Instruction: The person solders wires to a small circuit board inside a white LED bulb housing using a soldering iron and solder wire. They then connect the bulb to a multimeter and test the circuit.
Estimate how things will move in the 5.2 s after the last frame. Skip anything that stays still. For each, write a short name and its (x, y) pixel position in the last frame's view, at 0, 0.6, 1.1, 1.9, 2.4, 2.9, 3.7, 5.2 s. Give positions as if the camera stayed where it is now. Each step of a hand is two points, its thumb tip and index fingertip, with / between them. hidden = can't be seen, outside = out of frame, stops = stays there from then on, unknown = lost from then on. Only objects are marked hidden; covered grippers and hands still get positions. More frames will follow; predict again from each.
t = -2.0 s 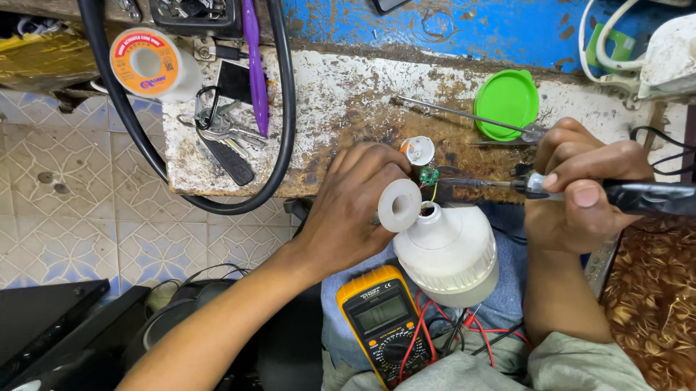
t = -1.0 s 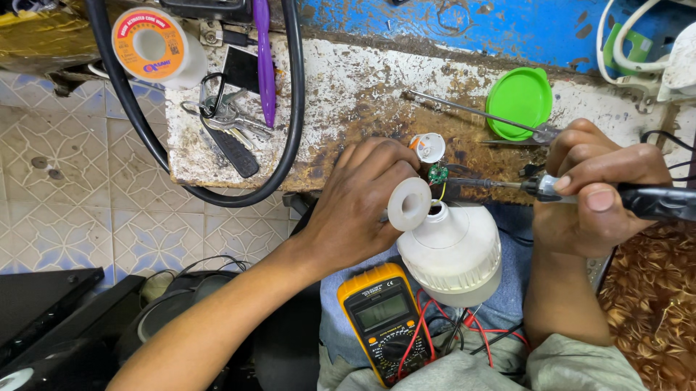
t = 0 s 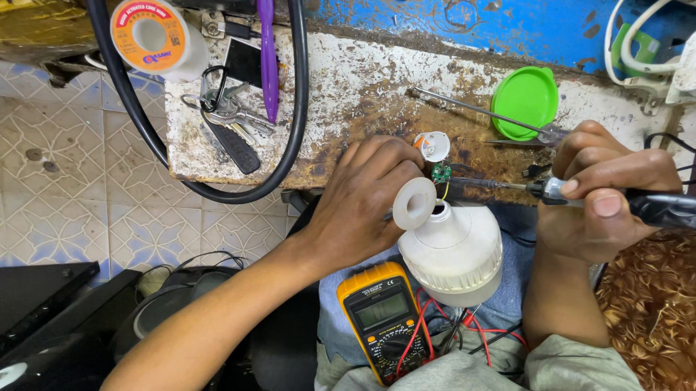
soldering iron: (572, 193) (570, 195) (570, 195) (578, 196) (624, 183) (647, 182) (598, 166) (564, 177)
white solder wire spool: (413, 203) (414, 204) (415, 204) (415, 203) (412, 201) (388, 194) (358, 151) (358, 151)
left hand: (419, 197)/(418, 184) (421, 193)/(418, 186) (419, 195)/(418, 184) (421, 198)/(418, 183) (417, 199)/(418, 183) (405, 184)/(400, 172) (370, 149)/(394, 116) (443, 223)/(441, 191)
right hand: (594, 191)/(569, 192) (591, 191)/(569, 193) (596, 191)/(571, 192) (624, 197)/(588, 203) (679, 225)/(642, 188) outside/(666, 185) (629, 139)/(635, 176) (582, 158)/(621, 160)

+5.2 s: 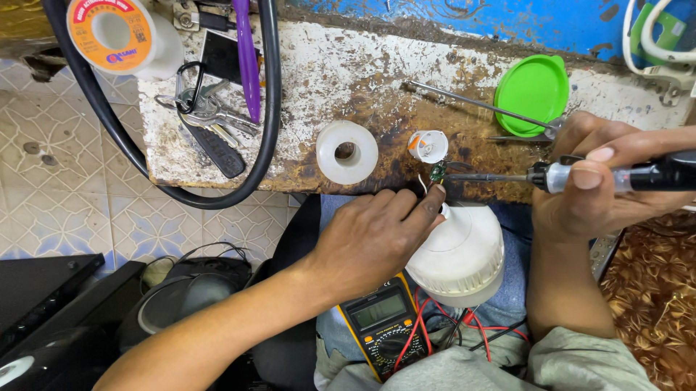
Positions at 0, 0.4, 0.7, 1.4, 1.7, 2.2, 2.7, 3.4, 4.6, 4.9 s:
soldering iron: (571, 177) (568, 177) (568, 176) (569, 176) (572, 176) (569, 177) (567, 177) (574, 177) (645, 211) (580, 192)
left hand: (440, 223)/(438, 190) (438, 223)/(438, 191) (438, 223)/(438, 190) (439, 224)/(439, 188) (438, 224)/(440, 188) (438, 223)/(439, 189) (438, 224)/(439, 190) (437, 224)/(439, 188) (439, 203)/(406, 208) (441, 201)/(407, 195)
right hand: (591, 158)/(635, 159) (581, 156)/(618, 159) (583, 158)/(624, 153) (591, 158)/(624, 160) (593, 155)/(622, 160) (586, 160)/(628, 161) (581, 162)/(631, 152) (603, 155)/(624, 159) (677, 254)/(684, 246) (544, 221)/(564, 218)

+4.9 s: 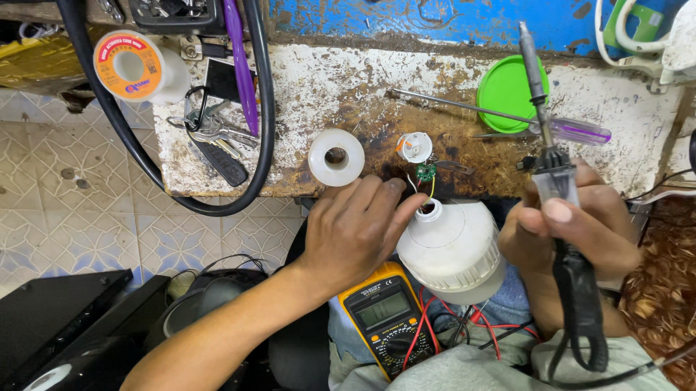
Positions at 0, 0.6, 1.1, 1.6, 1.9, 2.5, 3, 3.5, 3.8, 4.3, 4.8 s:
soldering iron: (556, 179) (501, 130) (494, 126) (496, 125) (502, 126) (521, 135) (518, 132) (516, 131) (514, 131) (513, 137) (512, 138)
left hand: (428, 196)/(396, 193) (426, 191)/(402, 190) (423, 193)/(409, 190) (414, 198)/(403, 204) (423, 195)/(412, 195) (423, 201)/(421, 193) (417, 195)/(422, 192) stops
right hand: (524, 209)/(544, 206) (470, 184)/(472, 159) (461, 167)/(465, 155) (455, 172)/(466, 156) (469, 175)/(480, 158) (469, 186)/(478, 176) (468, 176)/(476, 171) (468, 175)/(474, 169) (472, 181)/(471, 170) (460, 186)/(469, 168) (459, 183)/(470, 169)

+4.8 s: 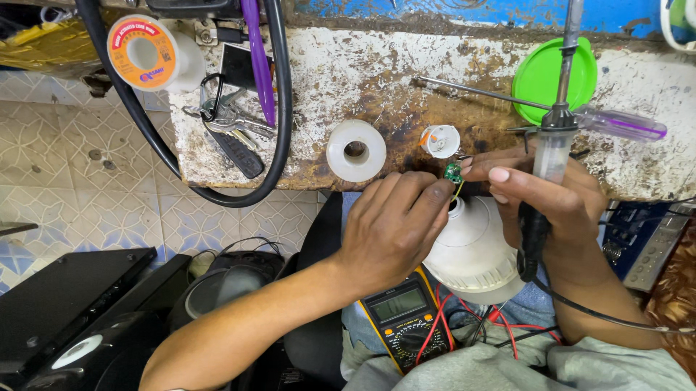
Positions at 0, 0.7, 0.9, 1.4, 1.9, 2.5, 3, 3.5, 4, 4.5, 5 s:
soldering iron: (556, 136) (569, 161) (570, 168) (579, 155) (540, 145) (538, 144) (543, 141) (550, 135) (557, 126) (589, 136) (558, 172)
small green circuit board with wires: (454, 173) (470, 176) (473, 180) (478, 182) (472, 187) (473, 192) (476, 189) (479, 192) (478, 192) (481, 189) (481, 184)
left hand: (445, 196)/(449, 184) (458, 201)/(461, 189) (461, 201)/(460, 190) (465, 202)/(464, 193) (465, 206)/(460, 203) (461, 214)/(459, 207) (462, 211)/(463, 209) (461, 216)/(464, 214) (466, 213)/(464, 211) (463, 211)/(467, 213) (472, 217)/(472, 210)
right hand: (489, 183)/(505, 169) (495, 208)/(512, 194) (496, 218)/(516, 201) (489, 198)/(521, 182) (481, 197)/(486, 176) (480, 198)/(485, 179) (477, 200)/(494, 174) (480, 199)/(500, 173) (477, 194)/(502, 162) (492, 195)/(524, 172) (478, 227)/(500, 214)

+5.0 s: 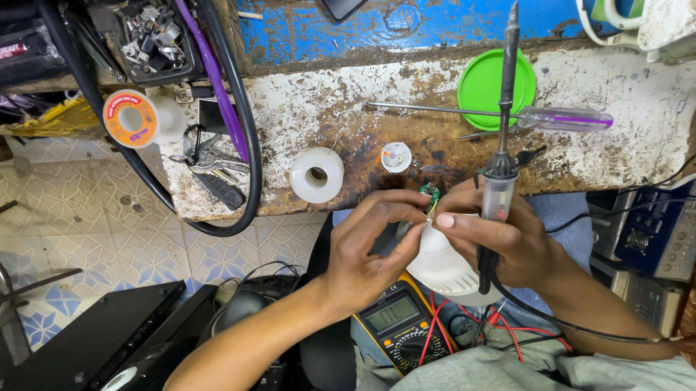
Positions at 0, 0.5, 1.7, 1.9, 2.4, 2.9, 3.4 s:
soldering iron: (500, 174) (513, 180) (492, 147) (497, 155) (493, 174) (493, 180) (494, 182)
small green circuit board with wires: (431, 193) (428, 195) (429, 202) (427, 203) (423, 209) (420, 213) (421, 215)
left hand: (424, 225)/(421, 218) (423, 229)/(424, 222) (419, 232)/(415, 224) (415, 227)/(412, 226) (414, 229)/(411, 230) (412, 230)/(408, 234) (413, 231)/(407, 235)
right hand: (441, 233)/(448, 220) (441, 234)/(453, 224) (439, 212)/(446, 195) (444, 210)/(444, 201) (447, 222)/(439, 216) (447, 227)/(436, 220) (450, 230)/(436, 222)

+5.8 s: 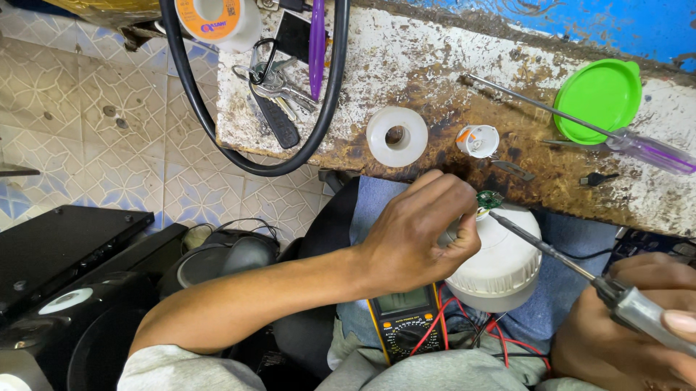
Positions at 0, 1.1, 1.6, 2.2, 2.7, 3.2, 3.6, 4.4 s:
soldering iron: (614, 295) (617, 284) (611, 284) (613, 272) (614, 271) (619, 271) (618, 267) (627, 263)
left hand: (468, 210)/(458, 220) (464, 211)/(451, 226) (459, 213)/(452, 222) (452, 220)/(451, 220) stops
right hand: (663, 287)/(685, 283) (682, 281)/(687, 293) (690, 351)/(652, 320) (694, 333)/(659, 307) (677, 269)/(657, 283) outside/(662, 302) outside/(678, 299) (687, 239)/(666, 248)

